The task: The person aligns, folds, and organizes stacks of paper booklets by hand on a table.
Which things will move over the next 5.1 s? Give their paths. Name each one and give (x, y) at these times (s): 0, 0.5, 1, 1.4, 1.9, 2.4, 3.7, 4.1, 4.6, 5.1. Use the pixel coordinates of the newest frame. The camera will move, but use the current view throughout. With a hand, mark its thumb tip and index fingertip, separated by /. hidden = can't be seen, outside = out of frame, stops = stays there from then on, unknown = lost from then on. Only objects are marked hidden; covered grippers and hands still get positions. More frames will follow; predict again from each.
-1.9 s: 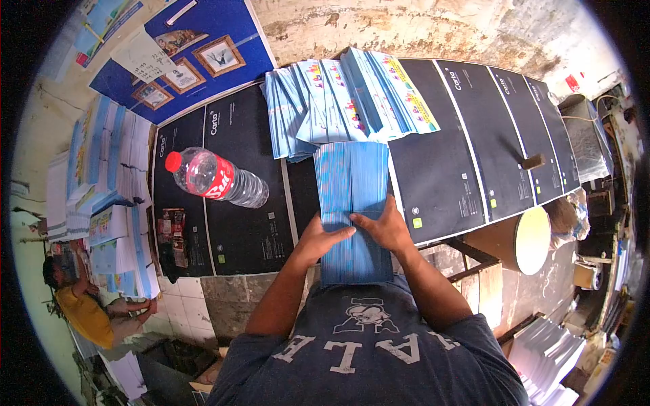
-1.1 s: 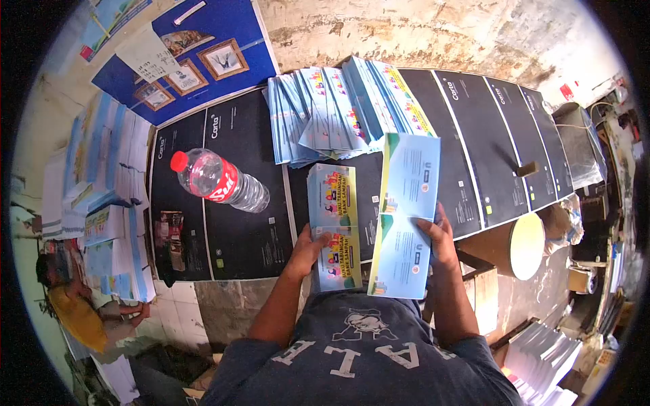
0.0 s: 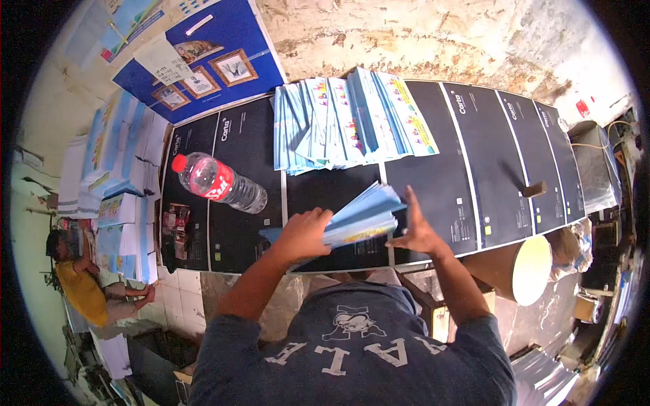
small stack of blue booklets: (340, 225) (328, 228) (325, 222) (335, 225) (334, 220) (333, 222) (110, 280) (120, 266) stops
left hand: (327, 246)/(327, 221) (320, 253)/(315, 218) (300, 255)/(278, 231) (302, 253)/(276, 229) (301, 252)/(282, 226) (300, 251)/(278, 229) (97, 279)/(100, 277) (104, 264)/(109, 261) (118, 277)/(119, 279) (117, 274)/(120, 276)
right hand: (389, 244)/(412, 187) (379, 230)/(375, 208) (372, 224)/(372, 200) (378, 230)/(381, 202) (398, 241)/(398, 186) (383, 221)/(383, 193) (121, 282)/(128, 278) (130, 271)/(139, 267) (132, 263)/(141, 260) (125, 239)/(137, 240)

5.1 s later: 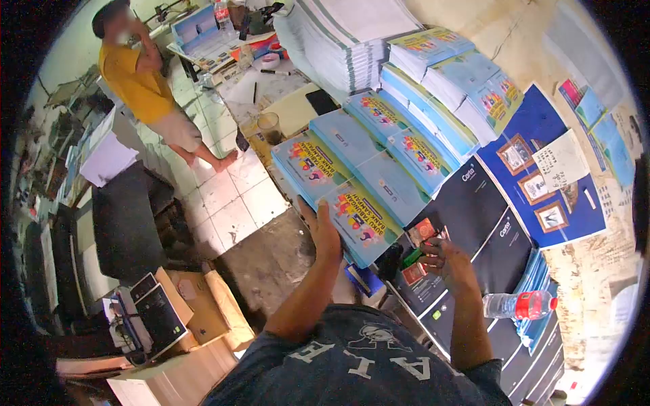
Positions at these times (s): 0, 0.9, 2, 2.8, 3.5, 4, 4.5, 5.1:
small stack of blue booklets: (338, 195) (354, 204) stops
large stack of blue booklets: (534, 289) (534, 289) (531, 304) (541, 319) (503, 371) (488, 364) (485, 366) (494, 372)
left hand: (322, 202)/(302, 194) (285, 255)/(271, 242) (536, 284)/(523, 279) (553, 319)/(546, 317) (510, 380)/(520, 352) (511, 361)/(503, 345) (507, 357)/(501, 341) (509, 351)/(515, 334)
right hand: (446, 239)/(429, 240) (479, 344)/(465, 352) (551, 326)/(551, 322) (549, 331)/(544, 324) (491, 402)/(484, 394) (534, 349)/(525, 346) (525, 357)/(518, 353) (524, 370)/(518, 371)

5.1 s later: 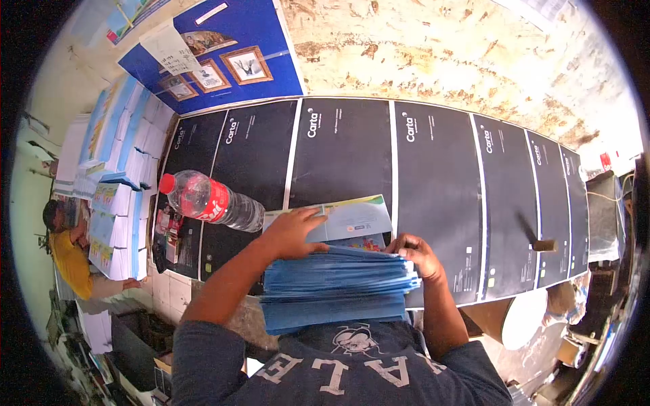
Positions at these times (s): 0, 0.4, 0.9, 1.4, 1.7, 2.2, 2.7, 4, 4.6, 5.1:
large stack of blue booklets: (340, 284) (344, 289) (338, 304) (339, 295) (335, 291) (339, 286) (352, 281) (343, 263) (335, 259) (343, 251)
single light blue booklet: (330, 220) (330, 220) (317, 210) hidden hidden hidden hidden hidden hidden hidden
left hand: (324, 244)/(323, 214) (354, 291)/(334, 270) (356, 312)/(334, 297) (353, 311)/(334, 292) (353, 306)/(335, 285) (263, 263)/(292, 276) (262, 267)/(282, 266) (273, 209)/(302, 218) (294, 221)/(301, 219) (332, 241)/(314, 205)
right hand: (399, 251)/(397, 255) (392, 239)/(387, 240) (346, 229)/(334, 208) (336, 264)/(333, 228) (344, 276)/(348, 260) (405, 229)/(393, 248) (452, 264)/(432, 254) (304, 310)/(293, 276) (329, 232)/(346, 191) (344, 237)/(359, 202)

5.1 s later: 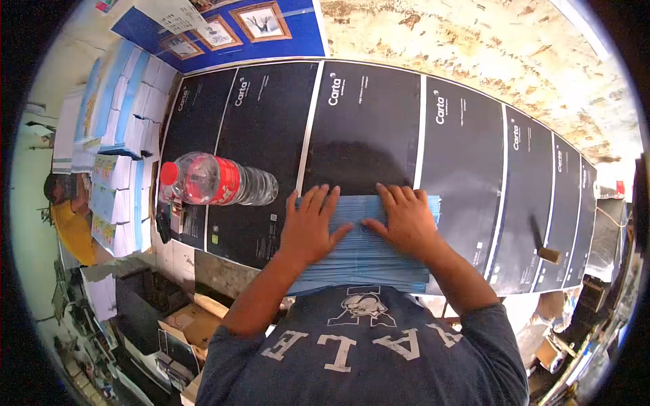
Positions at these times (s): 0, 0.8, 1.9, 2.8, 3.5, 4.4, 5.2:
large stack of blue booklets: (361, 242) (382, 246) (365, 214) (365, 232) (360, 236) (355, 225) (354, 246)
left hand: (350, 229)/(334, 189) (361, 223)/(358, 186) (348, 224)/(365, 171) (340, 149)/(344, 154) (367, 231)/(357, 190) (262, 203)/(290, 186) (260, 220)/(295, 211)
right hand: (363, 227)/(382, 189) (387, 293)/(377, 286) (393, 223)/(372, 219) (309, 272)/(316, 220) (406, 183)/(418, 157) (452, 197)/(426, 175) (443, 242)/(424, 218)

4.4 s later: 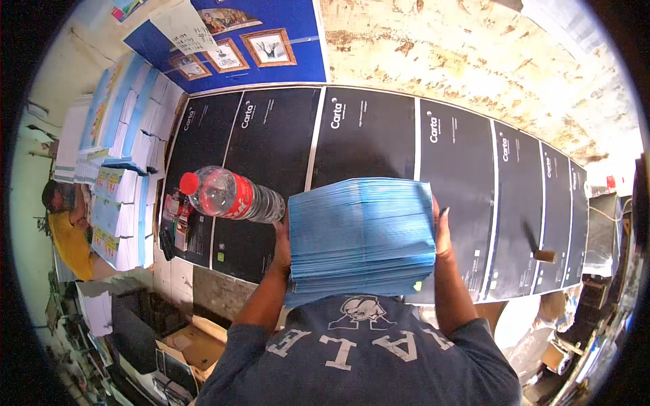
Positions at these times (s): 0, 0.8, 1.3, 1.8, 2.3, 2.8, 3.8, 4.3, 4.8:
large stack of blue booklets: (361, 239) (360, 257) (360, 258) (355, 256) (360, 266) (361, 272) (362, 276) (359, 265) (360, 264)
left hand: (271, 219)/(297, 204) (271, 235)/(302, 227) (273, 207)/(307, 209) (281, 195)/(320, 202) (292, 201)/(322, 216) (334, 248)/(328, 236) (349, 270)/(337, 242) (350, 276)/(338, 250) (349, 280)/(338, 258)
right hand: (448, 207)/(423, 189) (443, 247)/(424, 228) (437, 226)/(422, 219) (305, 299)/(312, 251) (322, 284)/(339, 236) (366, 230)/(384, 212) (378, 256)/(374, 234) (373, 243)/(355, 241) (370, 241)/(355, 240)

